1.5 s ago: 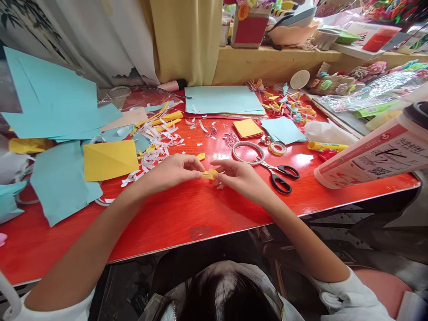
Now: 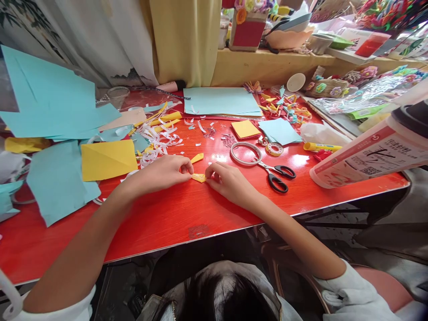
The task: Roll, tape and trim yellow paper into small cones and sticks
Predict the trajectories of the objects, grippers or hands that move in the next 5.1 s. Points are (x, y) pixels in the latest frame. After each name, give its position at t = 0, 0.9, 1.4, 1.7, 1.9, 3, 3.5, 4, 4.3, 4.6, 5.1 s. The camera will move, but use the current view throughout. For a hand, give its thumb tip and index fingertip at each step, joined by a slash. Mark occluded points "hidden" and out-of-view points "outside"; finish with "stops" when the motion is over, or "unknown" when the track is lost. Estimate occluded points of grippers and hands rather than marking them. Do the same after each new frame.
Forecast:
small yellow paper square: (245, 128) (245, 128) (244, 126) (252, 114) (262, 98) (209, 170) (210, 176) (210, 177) (212, 180) (212, 183) (219, 200)
left hand: (191, 174)/(191, 176) (192, 156)/(186, 162) (195, 162)/(190, 167) (195, 158)/(191, 163) (197, 151)/(194, 153) (204, 154)/(202, 157) (204, 157)/(204, 162) (204, 159)/(201, 160) (203, 161)/(198, 165) (205, 167)/(203, 170) (207, 180)/(206, 188)
right hand: (210, 179)/(208, 180) (241, 129)/(240, 123) (243, 131)/(241, 127) (256, 116)/(252, 110) (259, 106)/(254, 95) (205, 159)/(206, 170) (203, 161)/(209, 173) (206, 161)/(205, 170) (205, 164)/(204, 173) (205, 165)/(208, 176) (204, 175)/(214, 185)

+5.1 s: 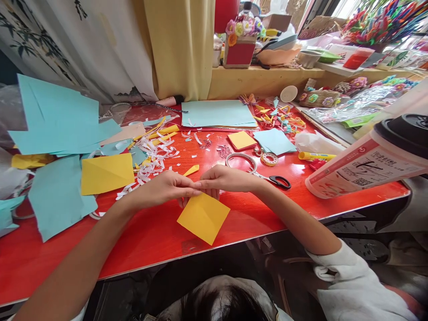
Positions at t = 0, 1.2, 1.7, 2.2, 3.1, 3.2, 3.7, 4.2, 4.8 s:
small yellow paper square: (204, 218) (203, 219) (198, 206) (200, 192) (199, 199) (199, 196) (200, 196) (201, 201) (203, 197)
left hand: (200, 193)/(199, 202) (199, 195)/(198, 200) (194, 185)/(192, 191) (197, 175)/(192, 182) (195, 181)/(194, 178) (196, 178)/(195, 176) (198, 174)/(196, 180) (200, 182)/(196, 185) (200, 176)/(198, 186)
right hand: (195, 189)/(206, 198) (201, 195)/(203, 202) (197, 186)/(200, 192) (200, 177)/(200, 179) (197, 175)/(202, 185) (197, 174)/(204, 183) (195, 180)/(204, 183) (198, 178)/(208, 186) (201, 177)/(202, 179)

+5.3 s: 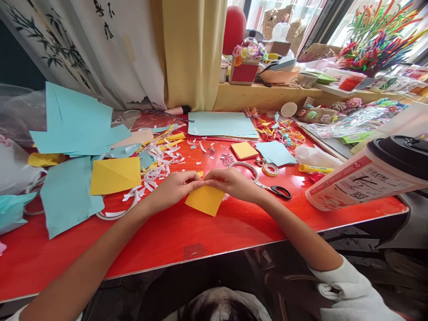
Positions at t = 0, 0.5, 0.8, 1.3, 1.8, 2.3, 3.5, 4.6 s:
small yellow paper square: (205, 199) (207, 195) (206, 196) (208, 196) (204, 197) (203, 196) (204, 191) (200, 183)

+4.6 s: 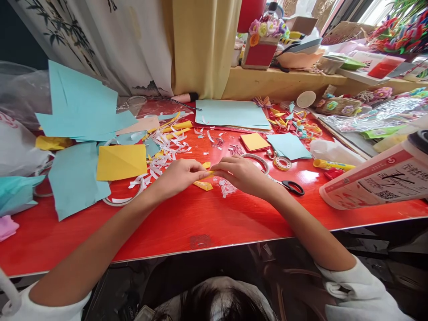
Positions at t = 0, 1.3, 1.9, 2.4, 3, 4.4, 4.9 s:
small yellow paper square: (208, 173) (215, 164) (219, 169) (211, 173) (213, 180) (215, 186) (215, 188)
left hand: (211, 173)/(205, 180) (210, 165)/(212, 165) (213, 171)/(207, 171) (209, 163)/(208, 164) (212, 167)/(209, 167) (211, 171)/(212, 175) (212, 172)/(207, 181)
right hand: (216, 172)/(212, 173) (220, 163)/(218, 164) (220, 157)/(218, 164) (215, 166)/(216, 165) (216, 163)/(224, 175) (214, 179)/(215, 184) (213, 185)/(221, 189)

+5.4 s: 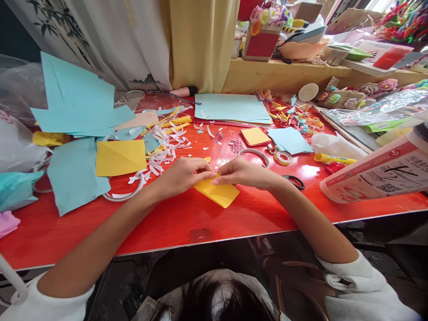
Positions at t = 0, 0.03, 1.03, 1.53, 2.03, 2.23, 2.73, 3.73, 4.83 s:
small yellow paper square: (217, 191) (217, 191) (216, 191) (217, 191) (220, 186) (220, 184) (220, 185) (216, 180) (216, 180)
left hand: (215, 174)/(212, 179) (215, 174)/(212, 179) (213, 178)/(210, 182) (213, 180)/(211, 186) (208, 179)/(212, 183) (204, 178)/(212, 183) (206, 180)/(209, 185) (207, 176)/(206, 180) (211, 175)/(207, 182)
right hand: (213, 184)/(230, 185) (213, 184)/(230, 185) (212, 175)/(224, 185) (216, 177)/(218, 184) (218, 175)/(218, 181) (219, 174)/(217, 180) (219, 174)/(215, 180) (217, 169)/(212, 174) (216, 170)/(212, 173)

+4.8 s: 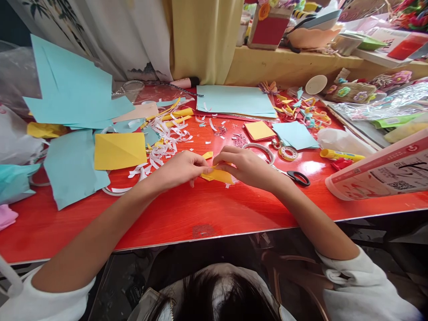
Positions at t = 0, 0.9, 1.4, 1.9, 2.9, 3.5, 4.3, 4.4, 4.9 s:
small yellow paper square: (219, 175) (215, 175) (216, 172) (215, 170) (214, 167) (214, 166) (210, 168) (211, 163) (219, 152)
left hand: (214, 170)/(209, 177) (213, 170)/(207, 174) (213, 169)/(207, 175) (213, 168)/(207, 174) (215, 165)/(209, 170) (217, 167)/(209, 173) (219, 169)/(213, 176) (218, 166)/(211, 172) (217, 161)/(208, 163)
right hand: (219, 165)/(215, 168) (219, 166)/(214, 170) (219, 165)/(215, 167) (221, 164)/(217, 167) (222, 159)/(218, 164) (222, 161)/(220, 164) (223, 157)/(218, 160) (224, 152)/(217, 151) (227, 150)/(221, 150)

